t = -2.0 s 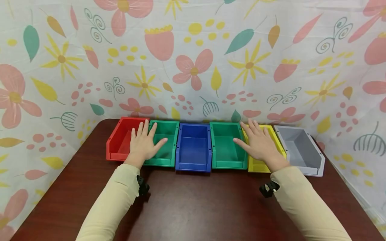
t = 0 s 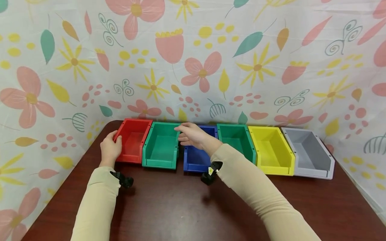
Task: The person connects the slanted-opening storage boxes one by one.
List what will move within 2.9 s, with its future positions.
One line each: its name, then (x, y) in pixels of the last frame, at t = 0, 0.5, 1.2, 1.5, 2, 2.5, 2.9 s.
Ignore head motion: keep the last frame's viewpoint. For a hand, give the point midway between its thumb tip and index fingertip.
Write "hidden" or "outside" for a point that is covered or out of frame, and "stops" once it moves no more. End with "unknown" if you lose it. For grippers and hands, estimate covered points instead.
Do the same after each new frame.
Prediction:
green storage bin: (162, 145) (160, 142) (161, 136) (161, 135) (162, 136) (160, 133) (164, 134)
right hand: (185, 126) (182, 134) (185, 129) (185, 129) (185, 129) (186, 123) (187, 127)

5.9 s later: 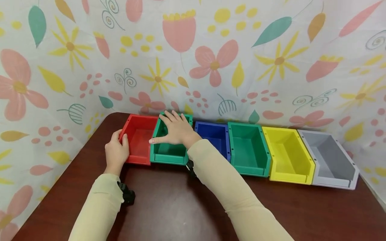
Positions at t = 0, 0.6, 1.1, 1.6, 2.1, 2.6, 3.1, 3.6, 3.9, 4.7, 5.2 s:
left hand: (130, 132) (130, 132) (130, 132) (130, 131) (130, 131) (130, 131) (130, 131) (130, 132) (130, 131) (167, 128) (163, 128)

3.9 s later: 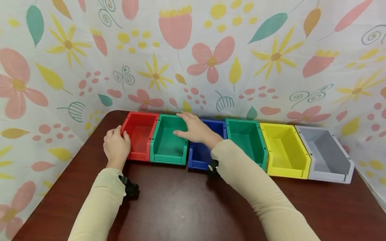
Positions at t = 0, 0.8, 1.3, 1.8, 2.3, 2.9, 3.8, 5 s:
red storage bin: (139, 136) (131, 136) stops
blue storage bin: (207, 145) (207, 145) (207, 145) (202, 145) (203, 140) (203, 137) (200, 137) (199, 139)
left hand: (129, 128) (165, 125) (161, 125) (158, 127) stops
right hand: (181, 123) (228, 124) (226, 128) (224, 126) (228, 125) (228, 123) (221, 117) (189, 123)

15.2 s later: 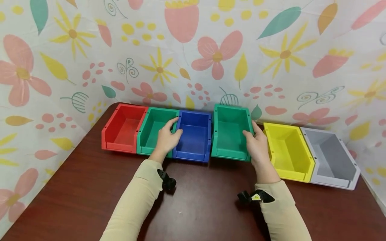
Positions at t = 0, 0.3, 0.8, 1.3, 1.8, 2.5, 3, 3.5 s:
right hand: (257, 124) (254, 122) (237, 117) (224, 123) stops

